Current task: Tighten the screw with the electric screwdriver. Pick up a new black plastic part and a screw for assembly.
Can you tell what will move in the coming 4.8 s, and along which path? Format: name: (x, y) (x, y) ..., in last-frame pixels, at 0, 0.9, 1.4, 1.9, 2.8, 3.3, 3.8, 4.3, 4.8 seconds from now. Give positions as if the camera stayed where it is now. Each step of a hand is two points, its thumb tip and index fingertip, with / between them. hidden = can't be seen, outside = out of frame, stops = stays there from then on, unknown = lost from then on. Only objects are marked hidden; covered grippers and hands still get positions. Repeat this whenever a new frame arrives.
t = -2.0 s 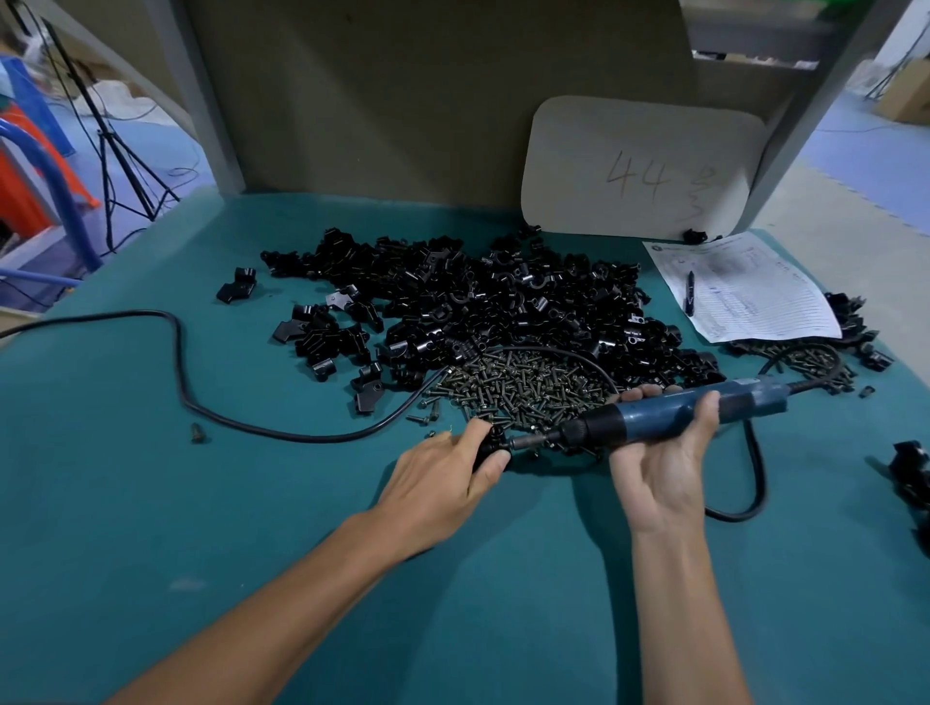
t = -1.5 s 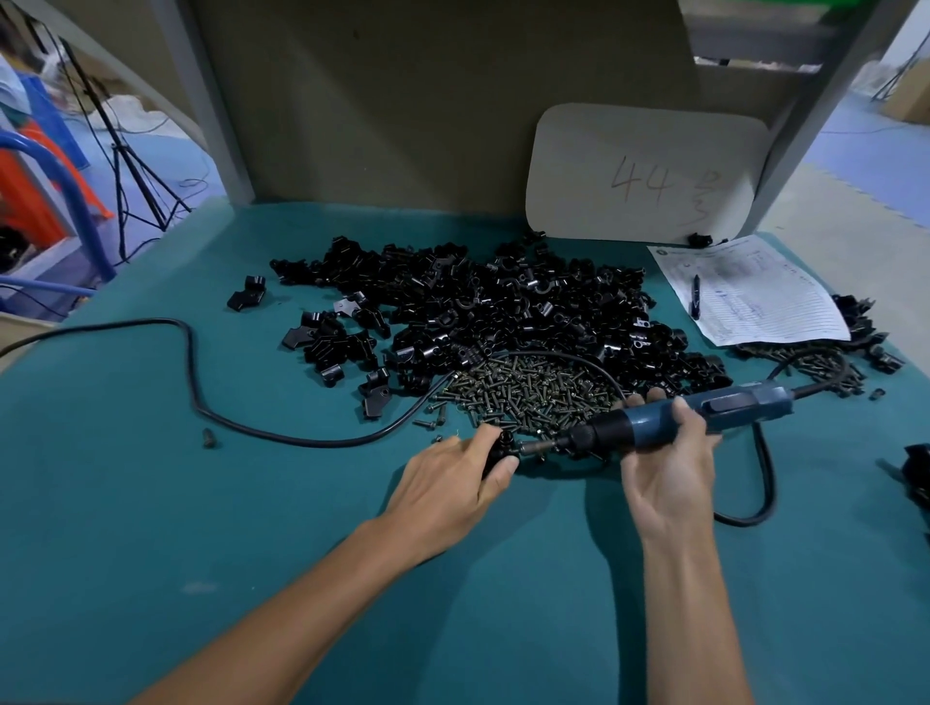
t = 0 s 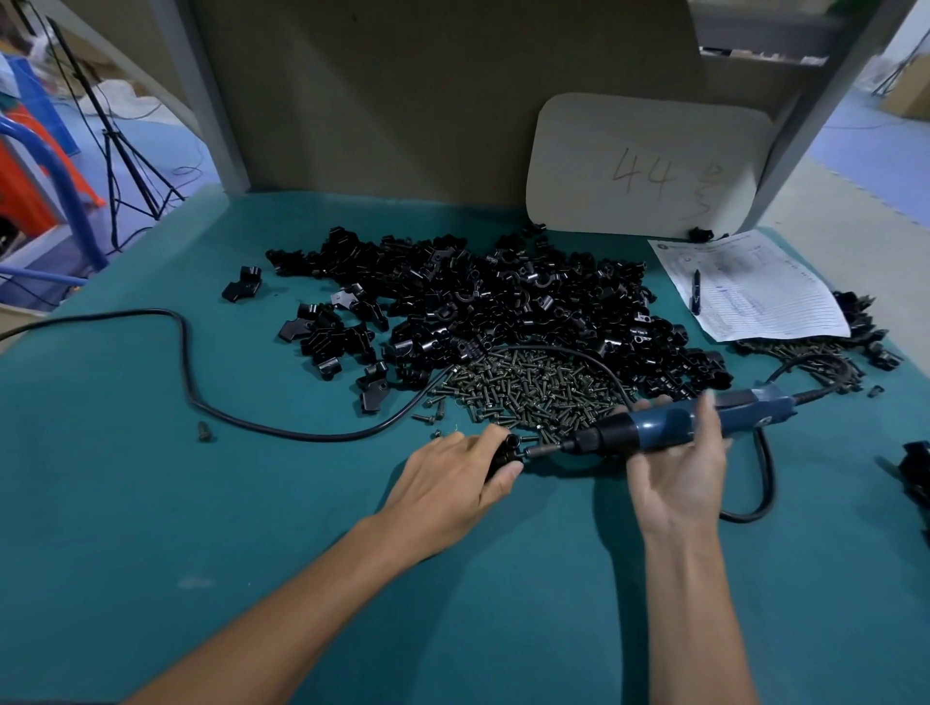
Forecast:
blue electric screwdriver: (668, 424) (688, 429) (669, 467) stops
black plastic clamp assembly: (504, 452) (498, 443) (500, 442) (491, 440) (495, 433) stops
left hand: (517, 459)/(498, 452) (514, 453)/(499, 435) (514, 453)/(498, 441) (510, 448)/(492, 430) (507, 445)/(500, 413) (508, 442)/(494, 413) (510, 441)/(498, 414) (511, 442)/(514, 398) (512, 441)/(517, 401)
right hand: (691, 388)/(693, 395) (670, 429)/(708, 403) (542, 416)/(536, 398) (515, 439)/(510, 427) (515, 436)/(508, 418) stops

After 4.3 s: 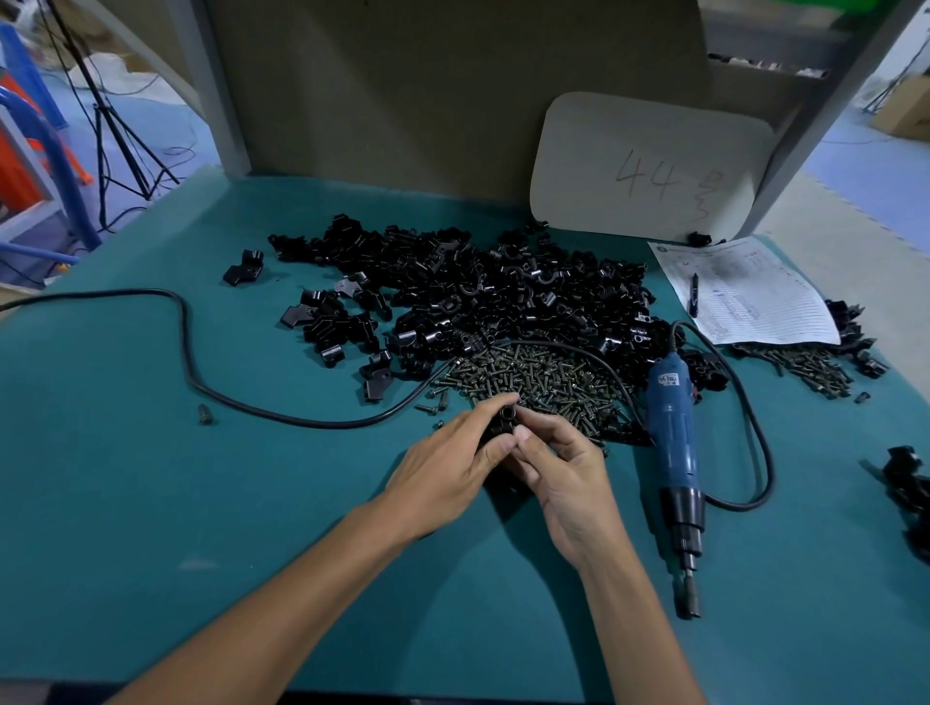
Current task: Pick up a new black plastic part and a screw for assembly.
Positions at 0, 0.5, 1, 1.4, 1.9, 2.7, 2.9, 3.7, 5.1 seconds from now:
left hand: (516, 434)/(520, 391) (518, 433)/(523, 394) (515, 433)/(519, 400) (515, 435)/(519, 407) (513, 434)/(517, 404) (512, 433)/(515, 408) stops
right hand: (518, 429)/(511, 408) (519, 429)/(512, 410) (520, 430)/(515, 410) (548, 396)/(548, 388) (549, 381)/(539, 377) (527, 427)/(523, 421) (524, 421)/(524, 431) (523, 429)/(520, 423) (640, 433)/(688, 399)

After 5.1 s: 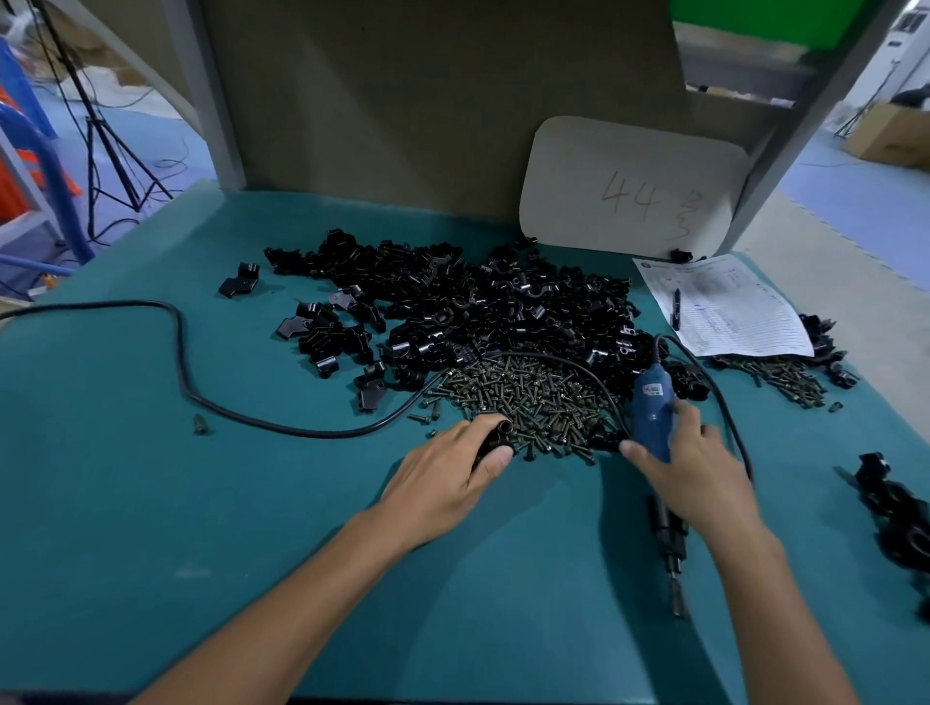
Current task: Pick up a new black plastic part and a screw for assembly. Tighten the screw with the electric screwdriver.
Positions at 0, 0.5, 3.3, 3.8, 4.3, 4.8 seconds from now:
blue electric screwdriver: (658, 454) (691, 421) hidden hidden (669, 405) (709, 459)
black plastic clamp assembly: (494, 439) (496, 443) (490, 452) (492, 454) (491, 451) (478, 451)
left hand: (510, 447)/(508, 421) (511, 453)/(509, 424) (512, 466)/(483, 449) (511, 467)/(478, 452) (514, 468)/(481, 449) (507, 471)/(481, 435)
right hand: (626, 441)/(671, 408) (727, 359)/(707, 388) unknown

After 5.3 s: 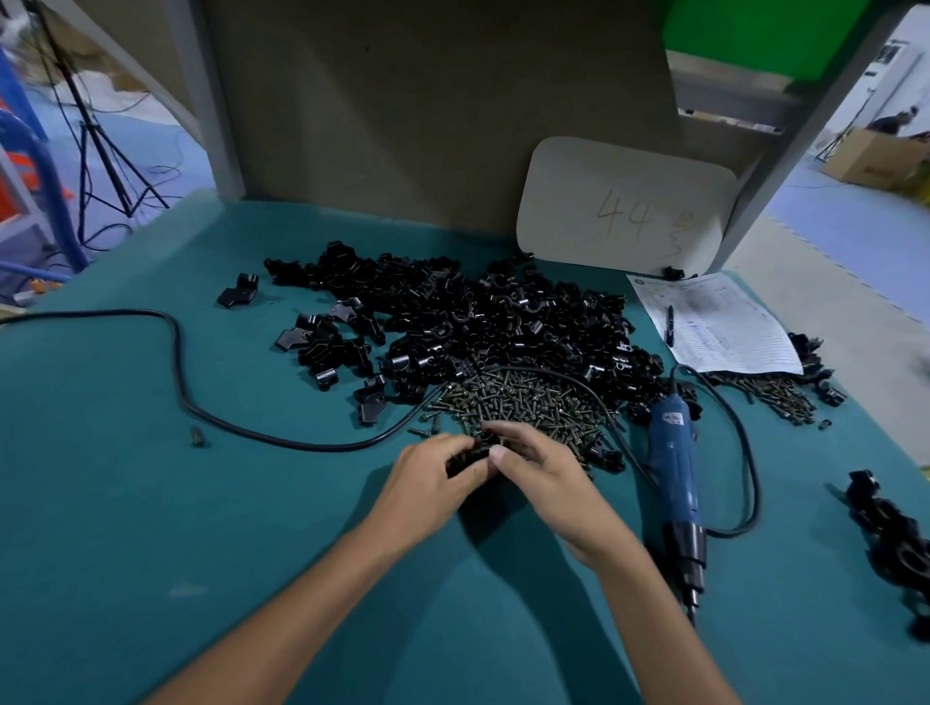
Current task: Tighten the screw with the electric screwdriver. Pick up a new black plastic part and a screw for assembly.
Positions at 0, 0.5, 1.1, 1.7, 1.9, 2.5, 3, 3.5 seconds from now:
blue electric screwdriver: (679, 494) (679, 494) (679, 494) (679, 494) (679, 494) (679, 494) (688, 495) (666, 426)
left hand: (492, 454)/(481, 462) (495, 460)/(489, 434) (482, 448)/(484, 439) (480, 447)/(478, 437) (482, 449)/(478, 442) (489, 459)/(485, 452) (488, 451)/(483, 445) (498, 468)/(488, 457)
right hand: (492, 450)/(478, 426) (506, 423)/(498, 458) (542, 440)/(535, 432) (505, 441)/(491, 436) (500, 439)/(485, 431) (495, 429)/(513, 468) (666, 481)/(685, 487) (714, 371)/(681, 397)

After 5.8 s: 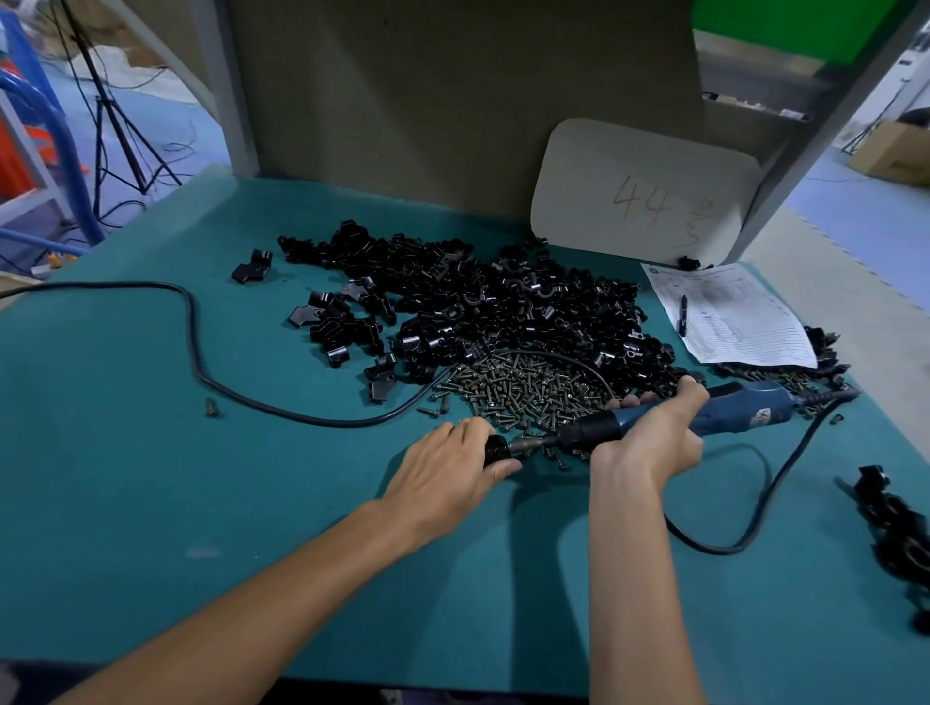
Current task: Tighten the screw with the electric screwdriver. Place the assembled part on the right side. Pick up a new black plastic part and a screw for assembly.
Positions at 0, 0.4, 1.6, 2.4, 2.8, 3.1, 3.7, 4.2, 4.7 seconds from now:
blue electric screwdriver: hidden (665, 416) (628, 460) stops
black plastic clamp assembly: (496, 449) (495, 449) (476, 432) outside (908, 516) hidden hidden hidden hidden
black plastic clamp half: hidden hidden hidden hidden hidden hidden (649, 374) (676, 351) (571, 406)
black plastic clamp half: hidden hidden hidden hidden hidden hidden (412, 342) (420, 315) hidden
left hand: (519, 462)/(488, 450) (518, 462)/(487, 451) (501, 448)/(484, 423) (492, 426)/(479, 416) (478, 410)/(464, 396) (427, 375)/(404, 334) (441, 349)/(420, 334) (426, 305)/(430, 300) (478, 333)/(461, 282)

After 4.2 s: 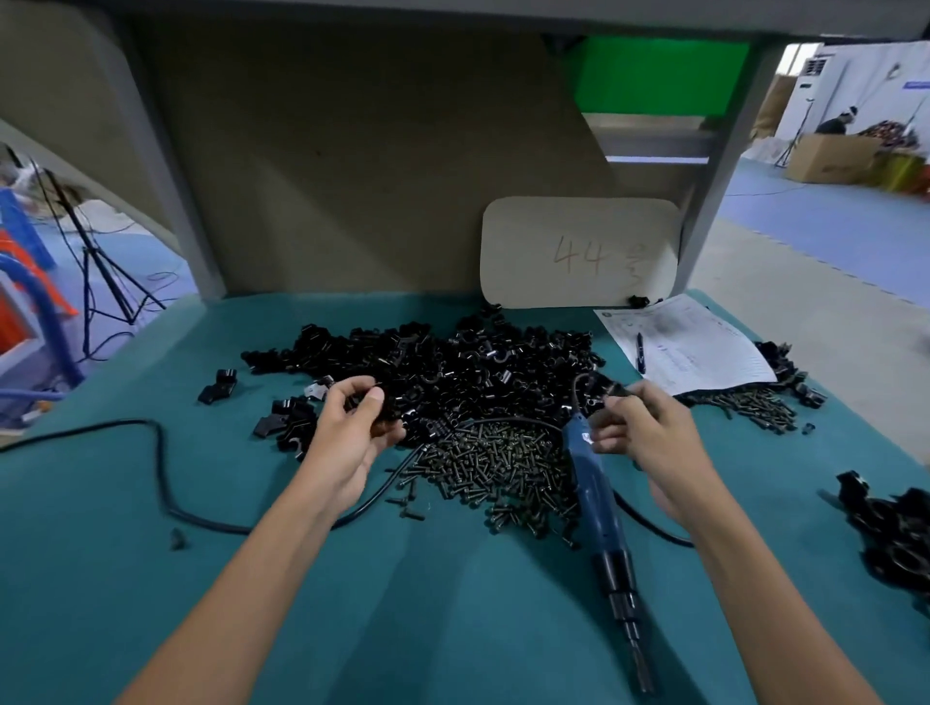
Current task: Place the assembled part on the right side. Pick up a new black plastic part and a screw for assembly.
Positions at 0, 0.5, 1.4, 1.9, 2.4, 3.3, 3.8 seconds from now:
black plastic clamp half: (616, 398) (526, 472) (479, 500) hidden hidden (481, 539) (495, 502)
black plastic clamp half: hidden hidden hidden hidden hidden (372, 424) (413, 470)
left hand: (376, 397)/(379, 392) (429, 415)/(408, 368) (316, 383)/(309, 380) unknown
right hand: (607, 405)/(606, 414) (527, 464)/(527, 483) (489, 497)/(489, 523) unknown

